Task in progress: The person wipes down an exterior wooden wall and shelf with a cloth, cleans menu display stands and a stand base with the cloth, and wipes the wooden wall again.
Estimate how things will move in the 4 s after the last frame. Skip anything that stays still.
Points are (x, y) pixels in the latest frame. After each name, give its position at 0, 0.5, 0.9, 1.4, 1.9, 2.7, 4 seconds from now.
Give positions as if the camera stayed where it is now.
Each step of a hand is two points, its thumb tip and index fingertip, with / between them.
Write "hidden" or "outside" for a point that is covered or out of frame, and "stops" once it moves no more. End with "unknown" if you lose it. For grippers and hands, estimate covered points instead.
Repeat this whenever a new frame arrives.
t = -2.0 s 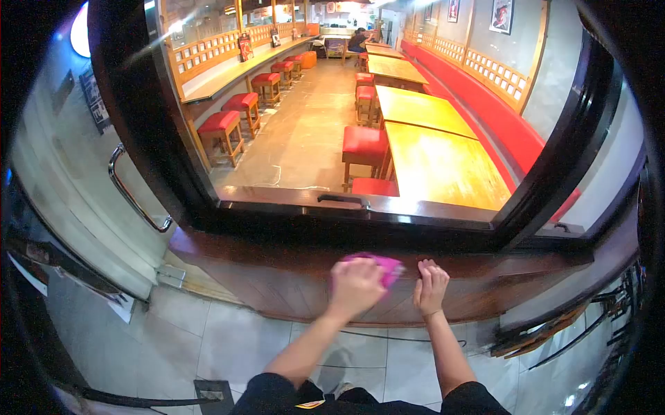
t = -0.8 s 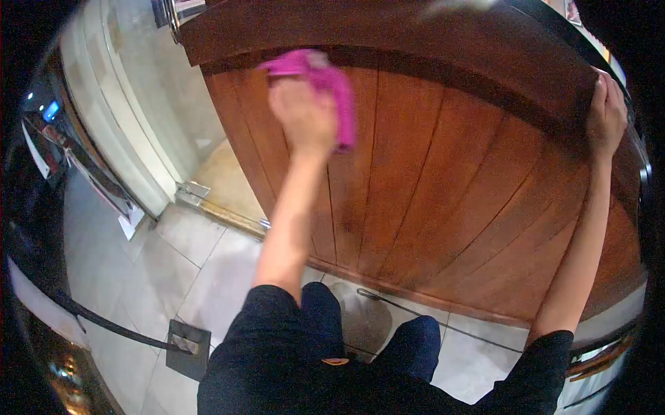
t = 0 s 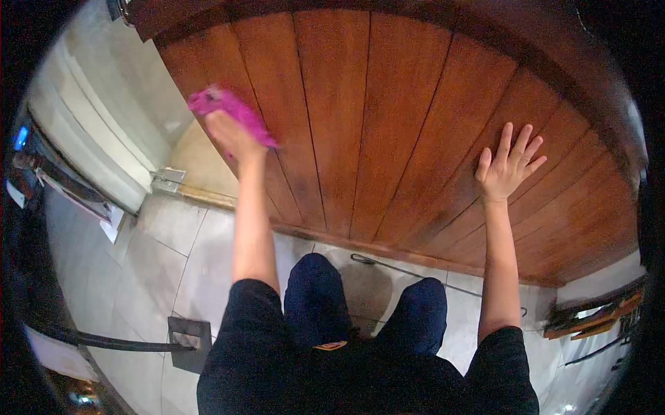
pink cleaning cloth: (233, 112) (443, 190) (264, 171) (216, 132) (268, 198) (366, 218) (467, 207)
left hand: (250, 114)/(234, 108) (449, 209)/(451, 198) (281, 161)/(259, 154) (224, 123)/(206, 119) (270, 180)/(259, 176) (368, 225)/(374, 221) unknown

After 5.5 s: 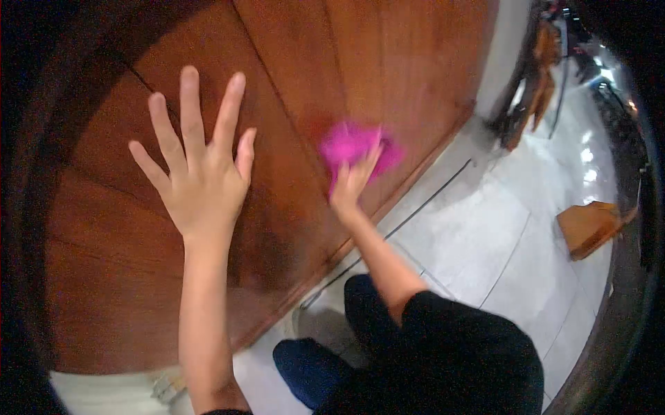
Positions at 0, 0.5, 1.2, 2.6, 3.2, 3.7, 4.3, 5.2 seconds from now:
pink cleaning cloth: (357, 148) outside outside (438, 94) (409, 155) (456, 27) outside (487, 18)
left hand: (247, 129)/(237, 78) (239, 141)/(222, 85) (243, 136)/(227, 79) (372, 12)/outside (378, 30)/outside unknown
right hand: (339, 156)/(377, 138) outside outside (419, 100)/(423, 76) (402, 165)/(401, 150) (436, 17)/(456, 9) outside (477, 12)/(488, 6)

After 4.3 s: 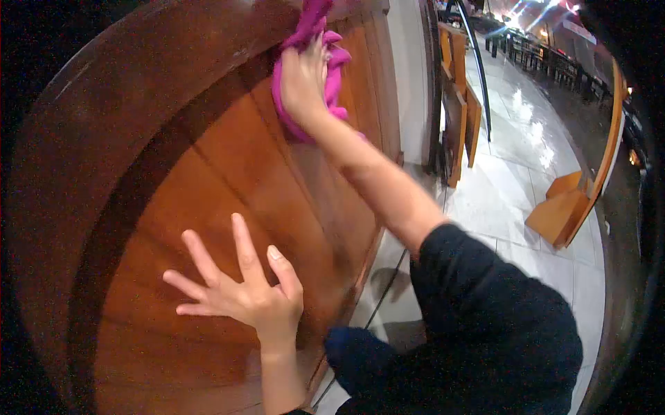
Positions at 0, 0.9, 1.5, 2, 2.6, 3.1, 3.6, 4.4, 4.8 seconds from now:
pink cleaning cloth: (310, 75) (372, 70) (388, 48) (388, 150) (398, 110) (398, 174) (402, 168) (391, 193) (368, 255)
left hand: (266, 248)/(233, 218) (338, 123)/(316, 107) (341, 115)/(320, 98) unknown
right hand: (286, 57)/(309, 38) (357, 72)/(369, 53) (370, 37)/(369, 41) (379, 131)/(378, 129) (388, 110)/(390, 104) (390, 188)/(391, 187) (396, 164)/(396, 165) (385, 195)/(389, 196) (358, 251)/(358, 252)

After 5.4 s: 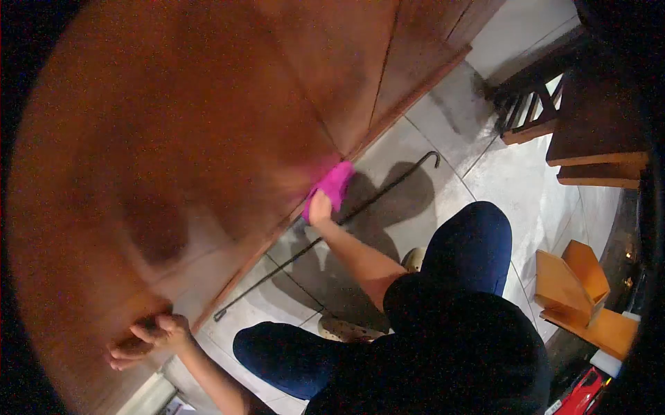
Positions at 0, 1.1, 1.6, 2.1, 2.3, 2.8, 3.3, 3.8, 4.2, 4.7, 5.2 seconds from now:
pink cleaning cloth: (330, 188) (449, 72) (319, 199) (268, 291) (309, 209) (225, 297) (237, 284) (216, 308) (207, 322) (190, 345) (217, 309)
left hand: (157, 310)/(133, 318) (172, 303)/(144, 312) (165, 308)/(138, 315) (281, 269)/(288, 256) (306, 198)/(309, 182) (232, 273)/(231, 274) (237, 271)/(239, 269) (223, 298)/(225, 297) (207, 312)/(210, 310) (188, 339)/(190, 335) (217, 301)/(220, 299)
right hand: (312, 188)/(316, 183) (433, 71)/(433, 72) (307, 196)/(307, 192) (277, 294)/(271, 282) (281, 269)/(262, 251) (179, 317)/(130, 317) (161, 367)/(136, 376) (164, 372)/(142, 368) (152, 369)/(137, 369) (154, 365)/(131, 373) (153, 362)/(130, 368)

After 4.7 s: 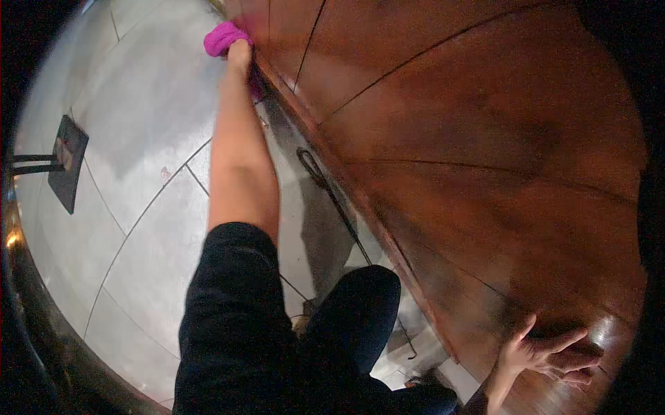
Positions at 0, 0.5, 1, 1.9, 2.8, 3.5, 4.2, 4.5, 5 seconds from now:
pink cleaning cloth: (226, 40) (318, 151) (277, 101) (336, 178) (378, 228) (414, 284) (299, 130) (366, 231) (434, 341)
left hand: (245, 42)/(248, 47) (341, 167)/(338, 169) (310, 113)/(306, 115) (369, 195)/(363, 189) (399, 246)/(395, 233) (431, 290)/(431, 280) (326, 139)/(319, 141) (391, 245)/(382, 238) (430, 349)/(428, 344)
right hand: (530, 318)/(587, 322) (531, 317)/(583, 317) (526, 314)/(578, 310) (515, 389)/(534, 395) (513, 388)/(531, 389) (511, 385)/(528, 386) (513, 383)/(530, 393) (513, 379)/(527, 395) (443, 363)/(448, 358)

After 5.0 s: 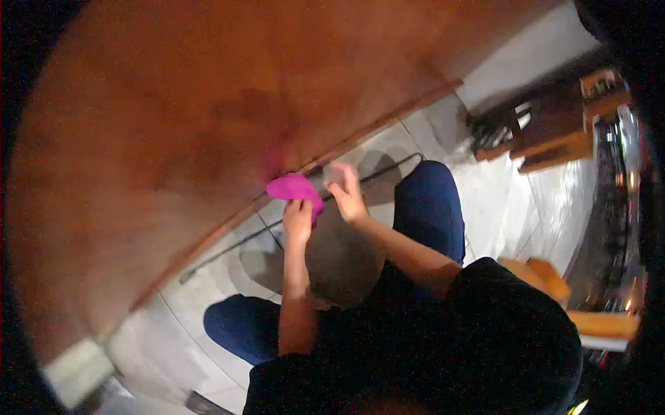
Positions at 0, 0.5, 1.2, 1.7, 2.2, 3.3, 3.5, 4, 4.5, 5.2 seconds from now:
pink cleaning cloth: (296, 192) (330, 157) (463, 89) (458, 88) (402, 124) hidden hidden hidden hidden hidden
left hand: (308, 197)/(307, 196) (408, 19)/outside (293, 82)/(273, 52) (224, 98)/(199, 75) (409, 6)/outside unknown
right hand: (326, 181)/(330, 165) (352, 137)/(337, 137) (461, 80)/(448, 81) (455, 81)/(445, 87) (399, 119)/(392, 123) unknown

